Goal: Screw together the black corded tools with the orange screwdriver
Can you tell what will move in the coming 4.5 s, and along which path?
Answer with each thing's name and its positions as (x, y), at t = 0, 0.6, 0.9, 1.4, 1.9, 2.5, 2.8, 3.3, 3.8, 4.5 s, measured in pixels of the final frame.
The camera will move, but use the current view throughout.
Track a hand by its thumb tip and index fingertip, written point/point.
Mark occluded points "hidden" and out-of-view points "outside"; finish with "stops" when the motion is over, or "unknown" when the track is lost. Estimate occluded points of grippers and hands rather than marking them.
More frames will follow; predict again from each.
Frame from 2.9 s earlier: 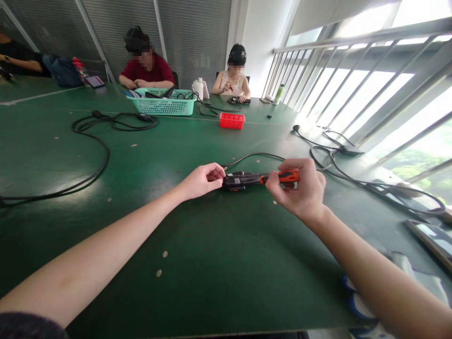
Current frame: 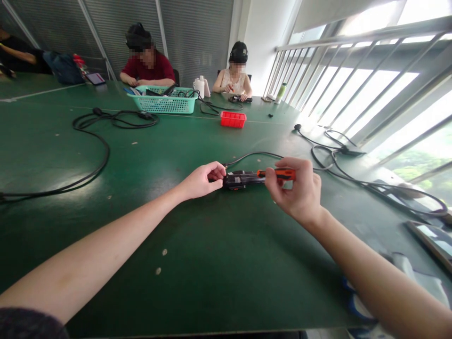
orange and black screwdriver: (276, 174) (258, 185) (254, 185) (257, 186) (259, 183) (256, 186) (270, 182) (276, 178) (275, 180) (273, 179)
right hand: (267, 175)/(276, 166) (249, 189)/(255, 179) (248, 191)/(249, 183) (254, 186)/(252, 182) (252, 186)/(257, 177) (248, 191)/(253, 178) (264, 178)/(272, 175) (269, 174)/(277, 172) (270, 174)/(276, 174) (263, 177)/(273, 167)

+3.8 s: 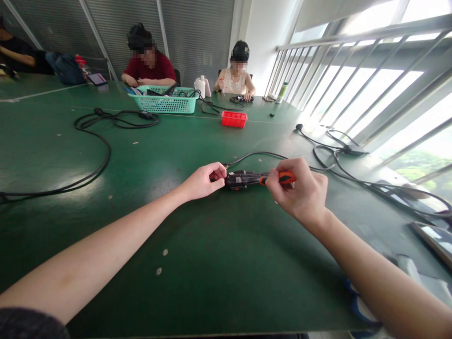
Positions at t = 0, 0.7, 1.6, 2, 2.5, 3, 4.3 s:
orange and black screwdriver: (278, 179) (275, 178) (279, 175) (282, 171) (277, 167) (264, 179) (282, 174)
right hand: (273, 173)/(278, 173) (265, 176)/(276, 165) (270, 175)/(280, 163) (273, 168)/(286, 157) (266, 175)/(279, 157) (252, 185)/(261, 172) (275, 174)/(284, 165)

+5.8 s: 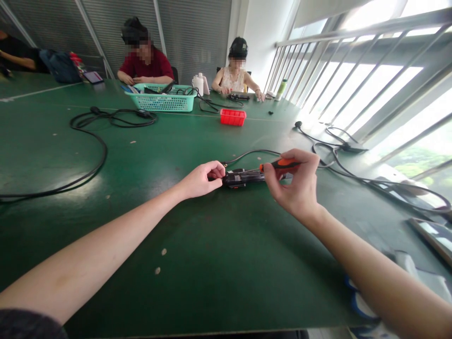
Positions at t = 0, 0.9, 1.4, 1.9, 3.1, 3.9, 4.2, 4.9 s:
orange and black screwdriver: (278, 165) (253, 178) (253, 181) (253, 180) (278, 175) (282, 164) (278, 166) (279, 173)
right hand: (264, 170)/(280, 157) (249, 185)/(252, 179) (249, 186)/(250, 181) (249, 187)/(251, 183) (271, 172)/(281, 167) (270, 165)/(287, 154) (266, 167)/(280, 158) (269, 173)/(269, 169)

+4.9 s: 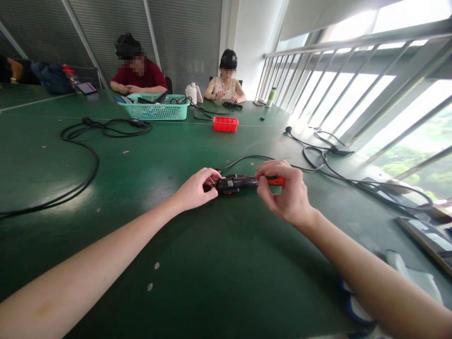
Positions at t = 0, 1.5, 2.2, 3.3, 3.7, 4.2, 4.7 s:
orange and black screwdriver: (270, 181) (316, 168) (320, 168) (335, 144) (332, 143) (331, 142) (325, 145)
black corded electric driver: (246, 184) (323, 182) stops
left hand: (216, 191)/(222, 181) (299, 288)/(318, 279) (282, 293)/(278, 258) (281, 287)/(277, 258) stops
right hand: (260, 181)/(260, 177) (302, 174)/(313, 174) (303, 172)/(314, 172) (326, 140)/(333, 137) (320, 142)/(329, 139) (321, 141)/(329, 143) (318, 146)/(322, 142)

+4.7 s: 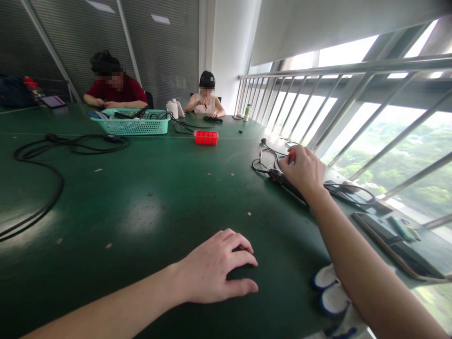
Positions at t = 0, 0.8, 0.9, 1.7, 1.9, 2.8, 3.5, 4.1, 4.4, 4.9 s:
orange and black screwdriver: (292, 156) (297, 152) (294, 153) (287, 157) (289, 156) (310, 156) (309, 156) (288, 175) stops
left hand: (261, 294)/(259, 268) (261, 293)/(259, 268) (261, 293)/(259, 268) (257, 290)/(258, 268) (257, 289)/(259, 269) (255, 286)/(258, 269) stops
right hand: (286, 157)/(289, 154) (289, 151)/(297, 147) (285, 153)/(293, 149) (282, 157)/(286, 153) (284, 158)/(288, 149) (306, 155)/(313, 150) (307, 153)/(312, 145) (276, 182)/(285, 178) stops

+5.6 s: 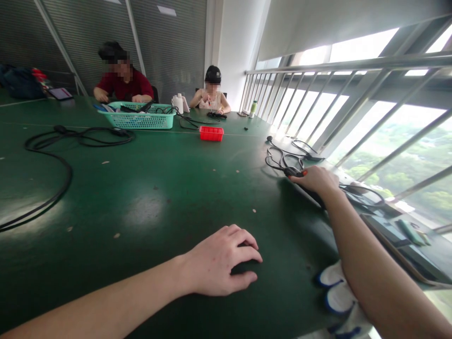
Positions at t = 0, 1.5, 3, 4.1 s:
orange and black screwdriver: (305, 172) (309, 170) (303, 171) (243, 202)
black tool housing: hidden hidden (294, 168) (224, 204)
left hand: (258, 282)/(264, 266) (261, 286)/(264, 268) (256, 278)/(263, 265) (209, 188)/(211, 189)
right hand: (289, 177)/(304, 180) (293, 175)/(302, 170) (289, 171)/(298, 176) (232, 215)/(231, 199)

